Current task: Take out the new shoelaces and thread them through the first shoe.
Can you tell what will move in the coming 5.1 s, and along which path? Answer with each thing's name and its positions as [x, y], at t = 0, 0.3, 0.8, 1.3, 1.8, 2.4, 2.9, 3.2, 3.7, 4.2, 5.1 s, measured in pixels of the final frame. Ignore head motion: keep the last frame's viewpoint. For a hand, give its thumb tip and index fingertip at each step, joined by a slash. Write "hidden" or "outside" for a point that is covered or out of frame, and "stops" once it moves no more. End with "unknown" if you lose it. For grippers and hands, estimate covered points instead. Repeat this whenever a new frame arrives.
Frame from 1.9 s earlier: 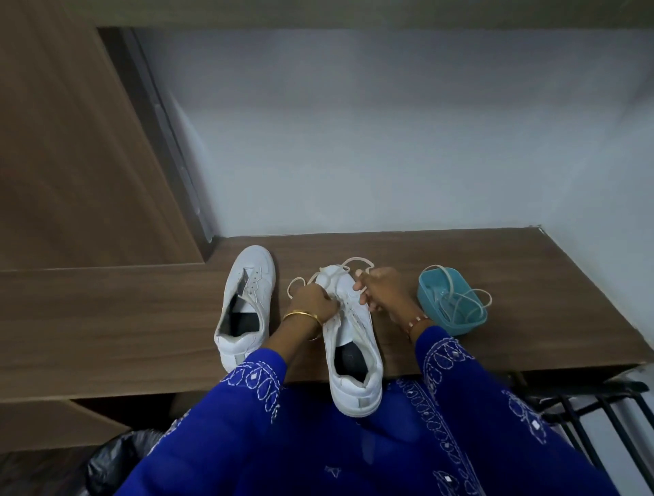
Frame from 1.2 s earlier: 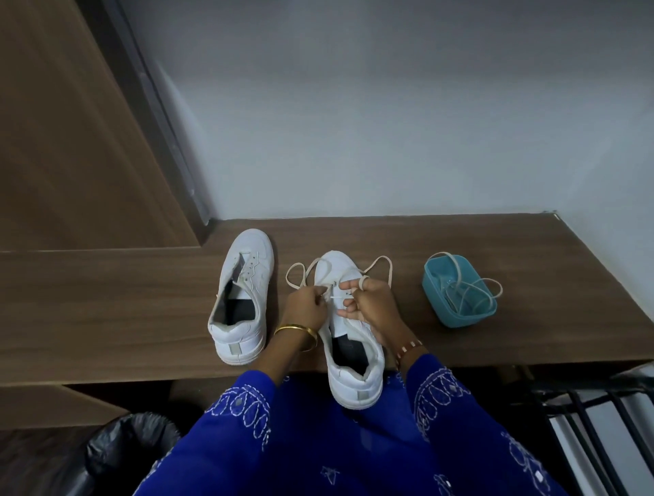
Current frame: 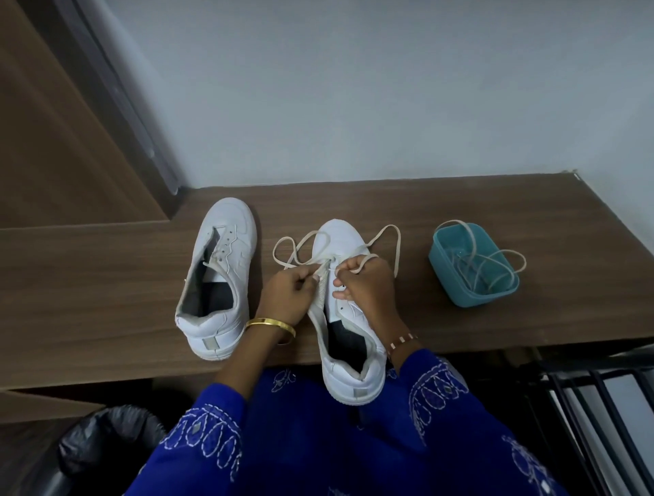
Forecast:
cream shoelace: [328, 260] [327, 260] [327, 260] [328, 261] [310, 261] [315, 257] [306, 261] [320, 254] [307, 261] [321, 261] [314, 265]
left hand: [314, 276]/[323, 269] [318, 273]/[323, 285] [313, 269]/[326, 263] [315, 269]/[323, 264] [221, 247]/[240, 243] [296, 275]/[297, 276] [229, 248]/[244, 255] [319, 277]/[325, 266] [261, 259]/[271, 252] [314, 268]/[319, 260] [307, 274]/[311, 275]
right hand: [342, 271]/[338, 269] [340, 270]/[337, 273] [341, 268]/[336, 269] [333, 270]/[329, 268] [332, 285]/[341, 276] [339, 278]/[354, 267] [343, 280]/[357, 272] [345, 280]/[358, 275] [356, 280]/[368, 280] stops

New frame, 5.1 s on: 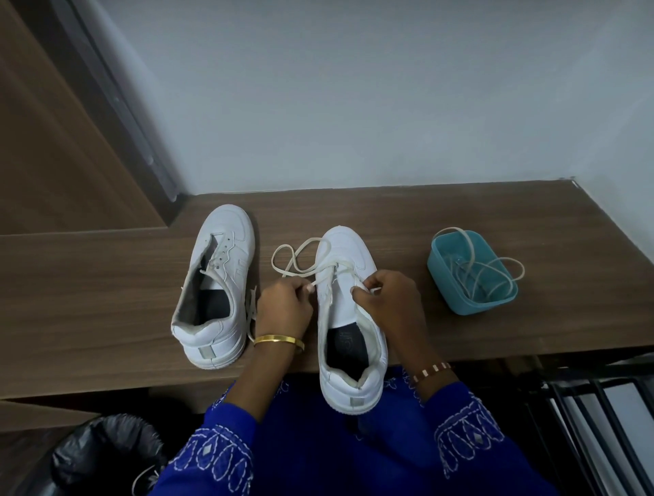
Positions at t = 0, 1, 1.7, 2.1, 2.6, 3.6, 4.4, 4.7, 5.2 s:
cream shoelace: [313, 272] [318, 259] [319, 264] [321, 266] [336, 266] [345, 249] [343, 264] stops
left hand: [306, 282]/[310, 282] [272, 222]/[290, 224] [317, 200]/[330, 232] [241, 229]/[239, 244] [322, 245]/[328, 229] [343, 246]/[351, 239] [339, 254]/[341, 254] [344, 275]/[352, 274] [338, 275]/[335, 290]
right hand: [355, 286]/[365, 289] [354, 287]/[363, 289] [320, 238]/[320, 240] [387, 219]/[404, 242] [349, 234]/[347, 246] [354, 246]/[358, 246] [352, 278]/[365, 275] [357, 289]/[361, 285] [370, 295]/[370, 297]

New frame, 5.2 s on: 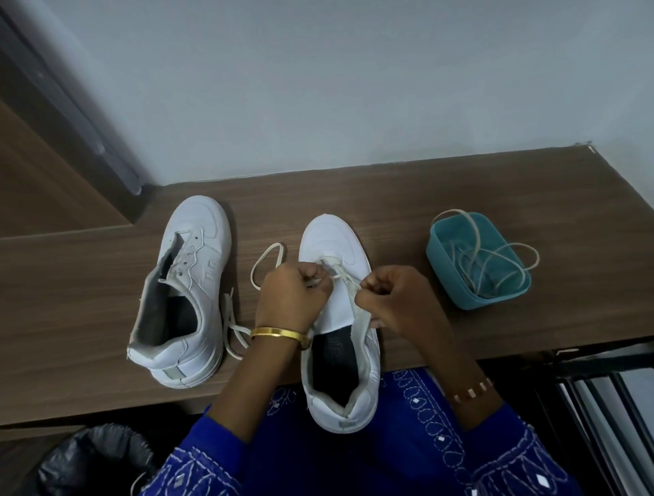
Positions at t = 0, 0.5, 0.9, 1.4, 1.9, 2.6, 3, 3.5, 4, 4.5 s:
cream shoelace: [329, 266] [333, 267] [334, 268] [336, 269] [342, 268] [339, 267] [328, 267] [326, 265] [346, 268] [342, 266]
left hand: [322, 274]/[318, 292] [324, 270]/[329, 274] [329, 272]/[335, 270] [331, 267]/[332, 285] [318, 279]/[315, 281] [310, 276]/[310, 295] [310, 277]/[312, 285] [305, 277]/[307, 299] stops
right hand: [359, 296]/[359, 299] [356, 296]/[355, 295] [359, 297]/[357, 297] [348, 272]/[344, 276] [438, 212]/[437, 216] [423, 228]/[415, 244] [353, 270]/[349, 270] [352, 275]/[342, 254] [457, 221]/[449, 221] [387, 250]/[385, 256]

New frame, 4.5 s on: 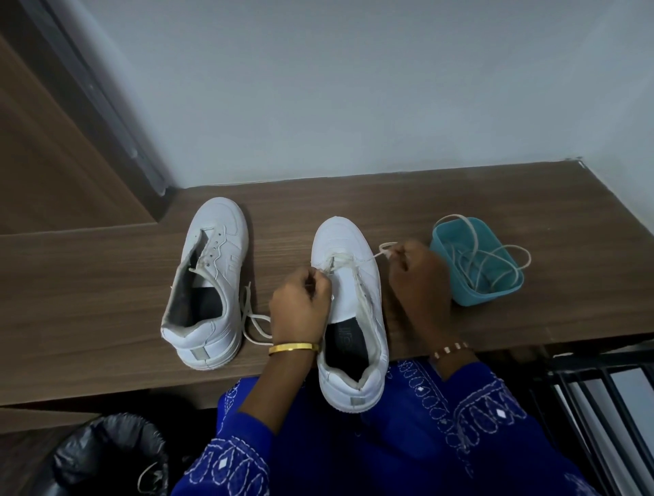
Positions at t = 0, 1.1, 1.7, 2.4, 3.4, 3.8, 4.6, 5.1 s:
cream shoelace: [353, 262] [335, 269] [335, 263] [329, 271] [327, 278] [325, 277] [307, 280] [331, 272]
left hand: [319, 270]/[322, 291] [319, 269]/[323, 272] [323, 275]/[326, 276] [311, 275]/[319, 284] [304, 280]/[312, 298] [290, 270]/[318, 288] [214, 257]/[224, 250] [310, 277]/[318, 270]
right hand: [394, 248]/[392, 253] [342, 272]/[337, 272] [369, 236]/[353, 232] [339, 279]/[333, 282] [331, 282]/[329, 282] [333, 276]/[326, 277] [338, 292]/[363, 273] [335, 298]/[358, 287]

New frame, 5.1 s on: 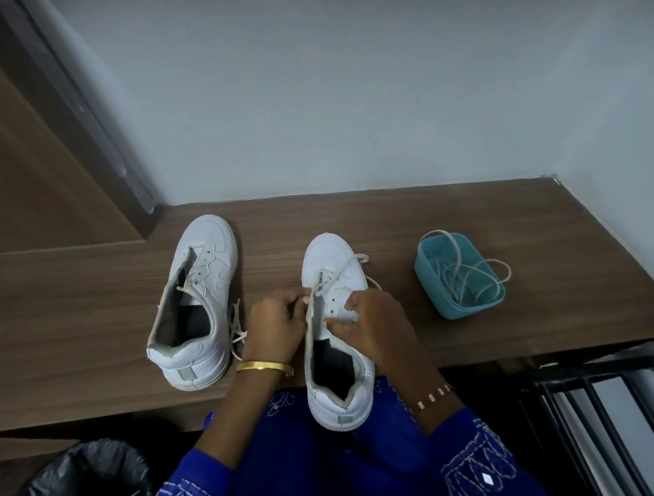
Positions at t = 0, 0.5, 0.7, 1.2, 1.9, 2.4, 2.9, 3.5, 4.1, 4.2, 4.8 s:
cream shoelace: [319, 288] [309, 290] [312, 290] [298, 295] [298, 299] [296, 299] [304, 298] [283, 291] [274, 298] [276, 299] [293, 276]
left hand: [299, 293]/[307, 286] [284, 276]/[292, 274] [305, 292]/[302, 320] [263, 287]/[262, 264] [250, 282]/[252, 270] [274, 297]/[283, 305] [298, 300]/[303, 297] [273, 249]/[283, 268] [266, 244]/[270, 237] [266, 246]/[268, 239] [243, 272]/[244, 262]
right hand: [324, 314]/[346, 303] [324, 313]/[346, 305] [326, 312]/[343, 299] [323, 314]/[344, 301] [318, 330]/[355, 324] [321, 324]/[344, 304] [325, 325]/[351, 308] [327, 323]/[355, 311] [272, 303]/[275, 290] [271, 302]/[273, 297] [425, 201]/[413, 216]

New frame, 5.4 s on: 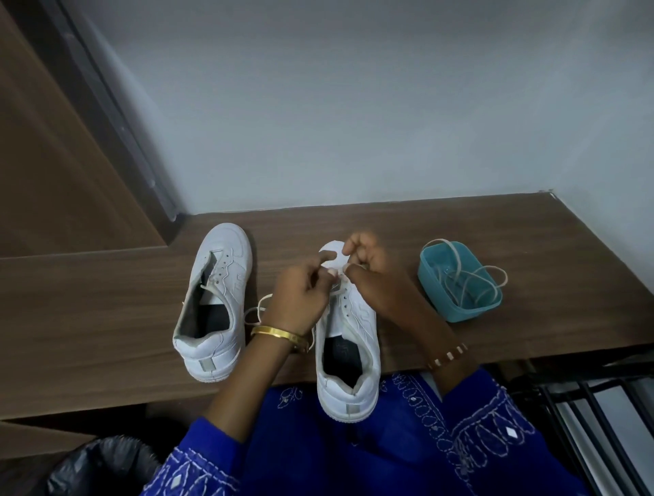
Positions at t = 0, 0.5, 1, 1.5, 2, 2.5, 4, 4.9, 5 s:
cream shoelace: [337, 277] [332, 278] [344, 280] [338, 292] [339, 290] [340, 289] [344, 289] [333, 290] [337, 290]
left hand: [332, 264]/[338, 254] [296, 275]/[298, 268] [339, 276]/[341, 276] [334, 284]/[331, 287] [330, 287]/[330, 288] [335, 290]/[337, 290] [332, 300]/[323, 306] [322, 299]/[321, 298] [322, 300]/[322, 299]
right hand: [350, 267]/[343, 258] [381, 272]/[371, 268] [372, 268]/[379, 271] [353, 317]/[356, 308] [357, 319]/[362, 316] [363, 318]/[369, 319] [392, 260]/[390, 254] [364, 293]/[363, 295] [397, 275]/[395, 282]

